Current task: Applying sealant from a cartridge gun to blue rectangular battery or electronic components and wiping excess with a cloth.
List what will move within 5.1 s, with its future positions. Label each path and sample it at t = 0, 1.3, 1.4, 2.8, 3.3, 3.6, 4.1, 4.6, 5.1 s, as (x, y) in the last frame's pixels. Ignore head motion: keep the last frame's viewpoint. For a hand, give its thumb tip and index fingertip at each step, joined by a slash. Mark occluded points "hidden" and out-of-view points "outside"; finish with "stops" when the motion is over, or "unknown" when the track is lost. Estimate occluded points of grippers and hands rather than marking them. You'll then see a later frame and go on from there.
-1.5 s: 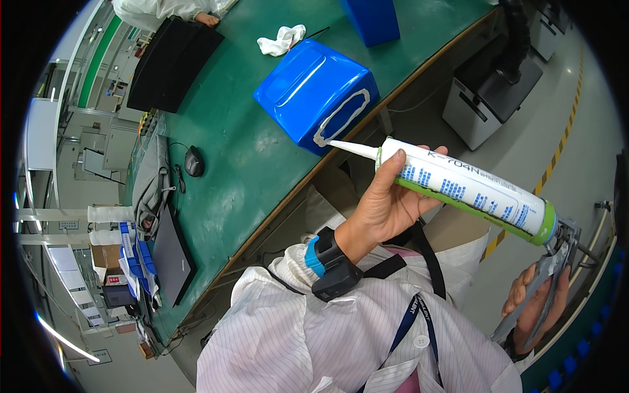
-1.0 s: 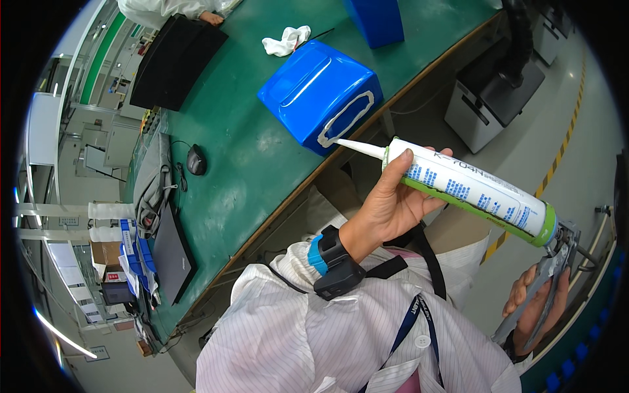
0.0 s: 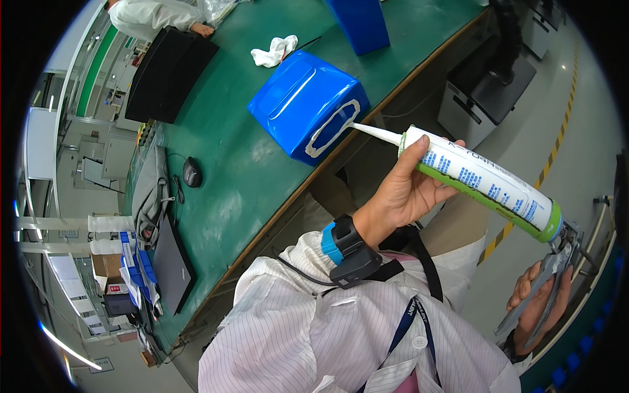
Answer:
caulking gun with white and green sealant cartridge: (492, 188) (491, 185) (491, 186) (486, 191) (484, 191) (483, 190) (482, 190) (479, 192) (475, 192)
left hand: (421, 137)/(451, 141) (424, 132)/(453, 140) (424, 133)/(453, 141) (426, 136)/(452, 148) (422, 135)/(446, 148) (417, 136)/(443, 146) (410, 137)/(438, 144) (403, 142)/(435, 145) (395, 145)/(429, 146)
right hand: (567, 266)/(534, 276) (564, 267)/(530, 273) (564, 267)/(530, 274) (553, 271)/(519, 278) (549, 272)/(517, 278) (551, 272)/(518, 279) (555, 270)/(521, 279) stops

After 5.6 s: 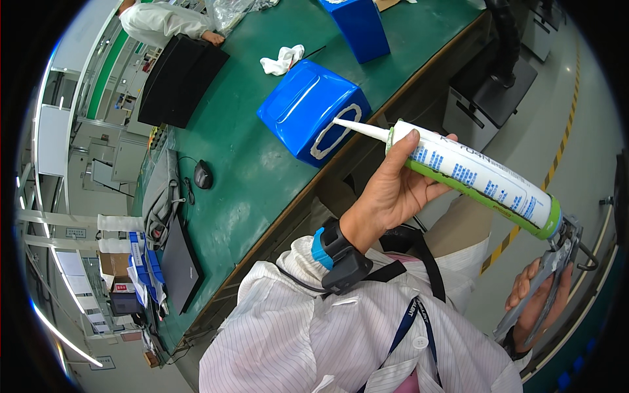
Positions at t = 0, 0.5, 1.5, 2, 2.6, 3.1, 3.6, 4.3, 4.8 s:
caulking gun with white and green sealant cartridge: (487, 182) (478, 184) (478, 194) (482, 196) (481, 196) (479, 193) (486, 188) (494, 190) (507, 121)
left hand: (411, 131)/(442, 138) (395, 144)/(428, 145) (393, 157)/(422, 158) (387, 155)/(418, 159) (393, 158)/(419, 160) (393, 156)/(422, 159) (409, 146)/(434, 151) (424, 134)/(446, 144) (473, 68)/(472, 67)
right hand: (568, 261)/(533, 273) (568, 260)/(529, 276) (563, 260)/(522, 276) (557, 258)/(515, 274) (551, 257)/(514, 273) (550, 256)/(514, 270) (552, 256)/(517, 266) (551, 260)/(520, 264) (539, 218)/(520, 216)

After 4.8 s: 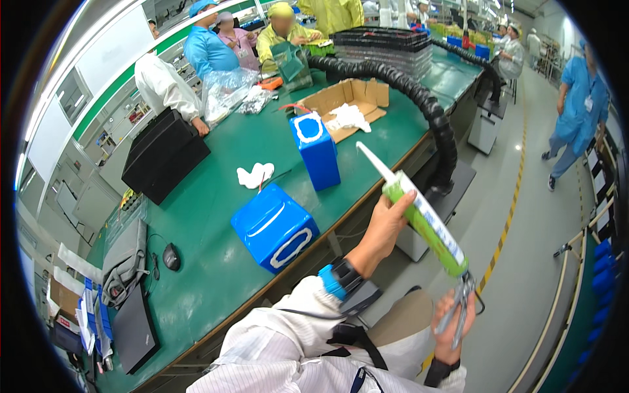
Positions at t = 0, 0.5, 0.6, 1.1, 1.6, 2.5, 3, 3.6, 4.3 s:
caulking gun with white and green sealant cartridge: (432, 228) (387, 127) (379, 124) (369, 131) stops
white wiping cloth: (255, 176) (255, 176) (255, 176) (266, 177) (196, 175) (350, 273) (343, 260) (328, 236) (314, 250)
left hand: (410, 192)/(411, 190) (240, 268)/(258, 252) (201, 234)/(214, 225) (262, 187)/(262, 175) (188, 172)/(190, 169) (237, 282)/(249, 250) (78, 329)/(37, 259) (212, 229)/(213, 207) (253, 224)/(242, 206)
right hand: (476, 292)/(456, 295) (417, 147)/(401, 148) (411, 143)/(393, 146) (407, 157)/(393, 180) (398, 141)/(385, 145) (352, 266)/(354, 261) (342, 252)/(346, 247) (327, 237)/(329, 227) (313, 252)/(315, 241)

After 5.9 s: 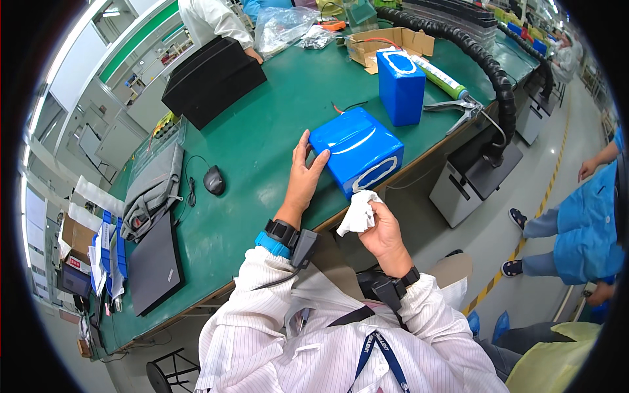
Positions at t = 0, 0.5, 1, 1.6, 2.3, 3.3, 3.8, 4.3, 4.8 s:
white wiping cloth: (359, 213) (381, 224) (384, 233) (385, 256) (384, 235) (368, 202) stops
right hand: (370, 201)/(364, 192) (392, 213)/(387, 200) (400, 235)/(392, 214) (388, 269)/(387, 258) (384, 229)/(386, 230) (366, 206)/(369, 194) (366, 203)/(371, 197) (359, 204)/(360, 198) (373, 202)/(365, 196)

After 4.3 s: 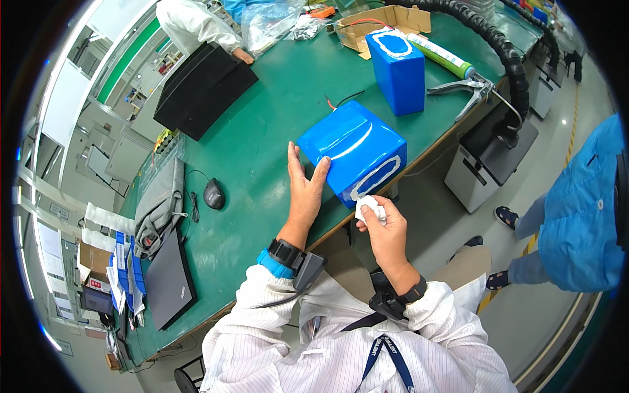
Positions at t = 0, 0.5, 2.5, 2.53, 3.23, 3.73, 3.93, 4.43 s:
white wiping cloth: (369, 208) (372, 207) (377, 205) (375, 206) (398, 192) (426, 201) (426, 219) (439, 240)
right hand: (364, 208)/(364, 200) (378, 205)/(369, 197) (384, 213)/(371, 203) (381, 213)/(368, 204) (395, 200)/(389, 189) (440, 194)/(431, 187) (447, 212)/(438, 204) (464, 240)/(456, 226)

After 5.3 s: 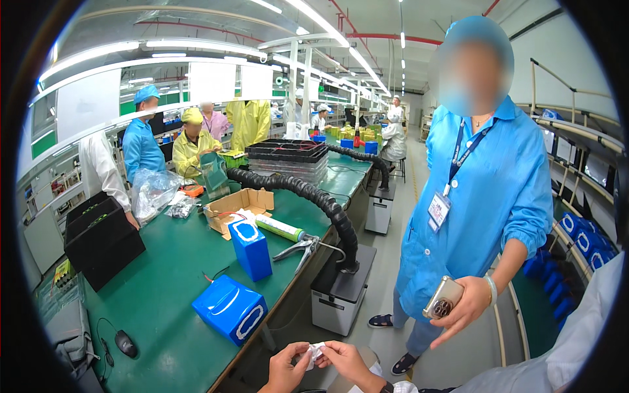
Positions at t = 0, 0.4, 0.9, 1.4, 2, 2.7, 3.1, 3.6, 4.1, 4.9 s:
white wiping cloth: (314, 354) (312, 345) (308, 350) (302, 355) (309, 358) (308, 358) (309, 370) (324, 363) (314, 362) (285, 356)
left hand: (306, 353)/(305, 345) (312, 355)/(305, 336) (308, 358)/(295, 335) (300, 356)/(298, 338) (315, 369)/(312, 347) (319, 373)/(309, 341) (292, 357)/(295, 337) (294, 366)/(298, 352) (314, 366)/(311, 355) (270, 358)/(277, 358)
right hand: (323, 348)/(316, 348) (311, 352)/(310, 341) (311, 351)/(310, 346) (309, 352)/(305, 348) (317, 350)/(309, 348) (315, 351)/(309, 348) (314, 357)/(312, 359) (326, 359)/(324, 356) (322, 366)/(319, 358) (281, 359)/(281, 350)

